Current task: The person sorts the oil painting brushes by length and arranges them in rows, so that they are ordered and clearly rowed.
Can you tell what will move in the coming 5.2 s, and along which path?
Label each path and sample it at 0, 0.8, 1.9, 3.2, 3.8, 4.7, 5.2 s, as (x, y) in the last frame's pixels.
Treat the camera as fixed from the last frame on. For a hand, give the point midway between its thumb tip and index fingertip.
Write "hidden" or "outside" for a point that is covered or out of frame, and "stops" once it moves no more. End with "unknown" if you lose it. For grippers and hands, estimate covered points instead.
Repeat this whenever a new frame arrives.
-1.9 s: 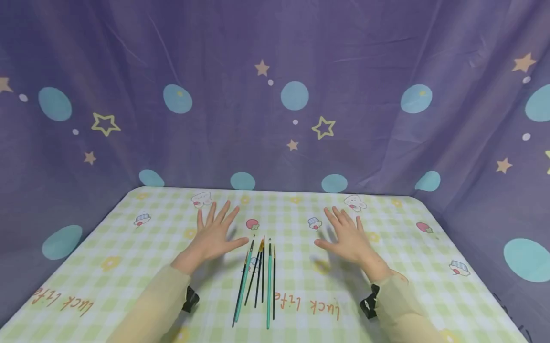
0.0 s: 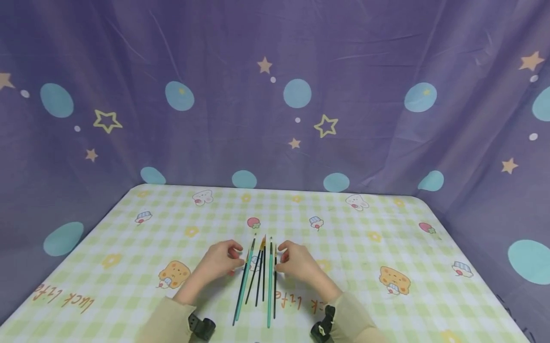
short black paintbrush: (275, 283) (275, 283) (281, 276) (311, 246) (319, 235) (319, 227) (318, 226)
right hand: (270, 259) (269, 263) (272, 261) (303, 231) (310, 221) (312, 215) (311, 216)

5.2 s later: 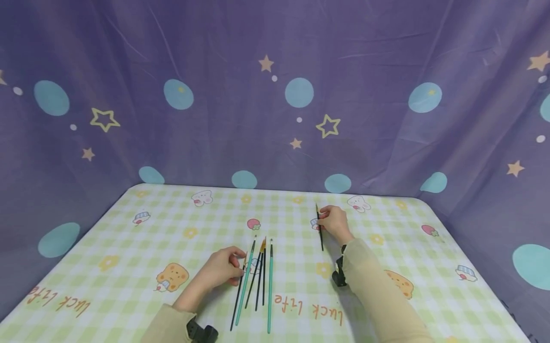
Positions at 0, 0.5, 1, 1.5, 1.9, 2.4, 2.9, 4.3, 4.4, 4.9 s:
long teal paintbrush: (271, 287) (271, 287) (271, 287) (271, 287) (271, 287) (271, 287) (271, 287) (278, 284) (279, 284) (292, 281)
right hand: (312, 217) (313, 217) (305, 226) (285, 243) (271, 253) (262, 261) (263, 262) (268, 261) (269, 261) (283, 257)

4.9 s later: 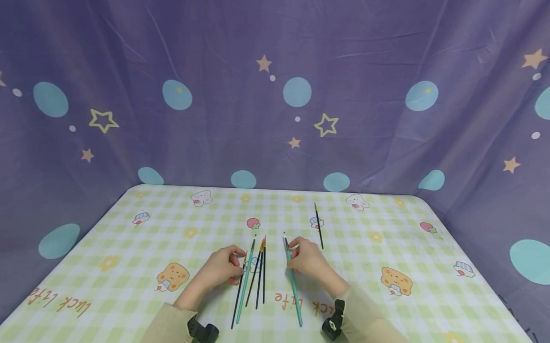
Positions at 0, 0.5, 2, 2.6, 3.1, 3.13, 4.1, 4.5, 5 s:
long teal paintbrush: (292, 279) (312, 282) (333, 299) (332, 299) (328, 274) stops
right hand: (283, 256) (302, 258) (322, 277) (321, 277) (319, 270) (317, 268) (271, 253) (259, 256) (258, 256)

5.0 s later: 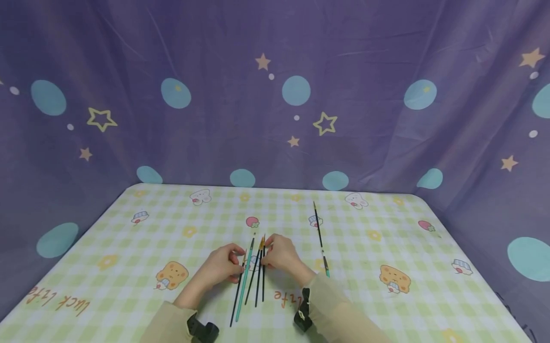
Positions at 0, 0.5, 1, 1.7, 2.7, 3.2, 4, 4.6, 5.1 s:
short black paintbrush: (264, 270) (267, 269) (268, 267) (285, 252) (317, 235) (323, 229) (324, 225) stops
right hand: (257, 254) (258, 254) (261, 253) (277, 239) (309, 223) (316, 219) stops

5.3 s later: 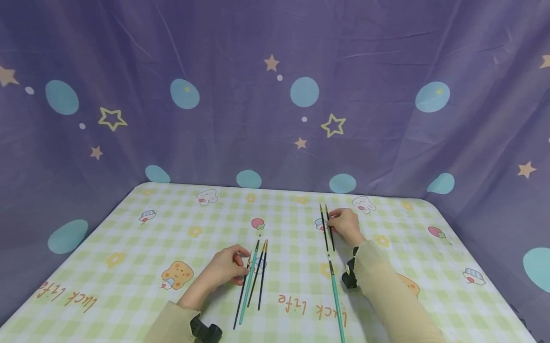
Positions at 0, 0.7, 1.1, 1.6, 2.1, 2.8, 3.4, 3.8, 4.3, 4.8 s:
short dark paintbrush: (262, 275) (262, 275) (262, 275) (262, 275) (262, 275) (262, 275) (266, 274) (269, 274) (269, 273) (274, 269)
right hand: (323, 219) (312, 223) (296, 233) (274, 247) (258, 264) (256, 269) (259, 268) (261, 268) (260, 266) (266, 261)

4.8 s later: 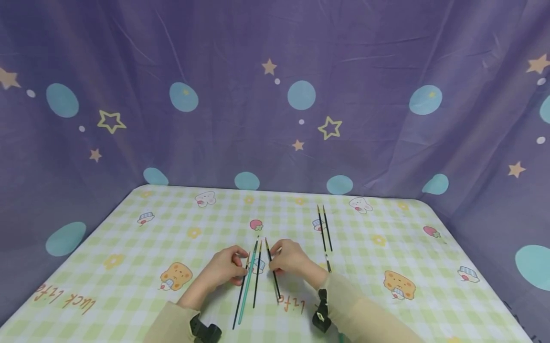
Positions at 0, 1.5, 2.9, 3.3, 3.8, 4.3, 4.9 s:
short dark paintbrush: (272, 269) (327, 235) (333, 229) stops
right hand: (265, 261) (318, 227) (327, 224) (327, 224) (327, 224) (316, 225) (283, 239)

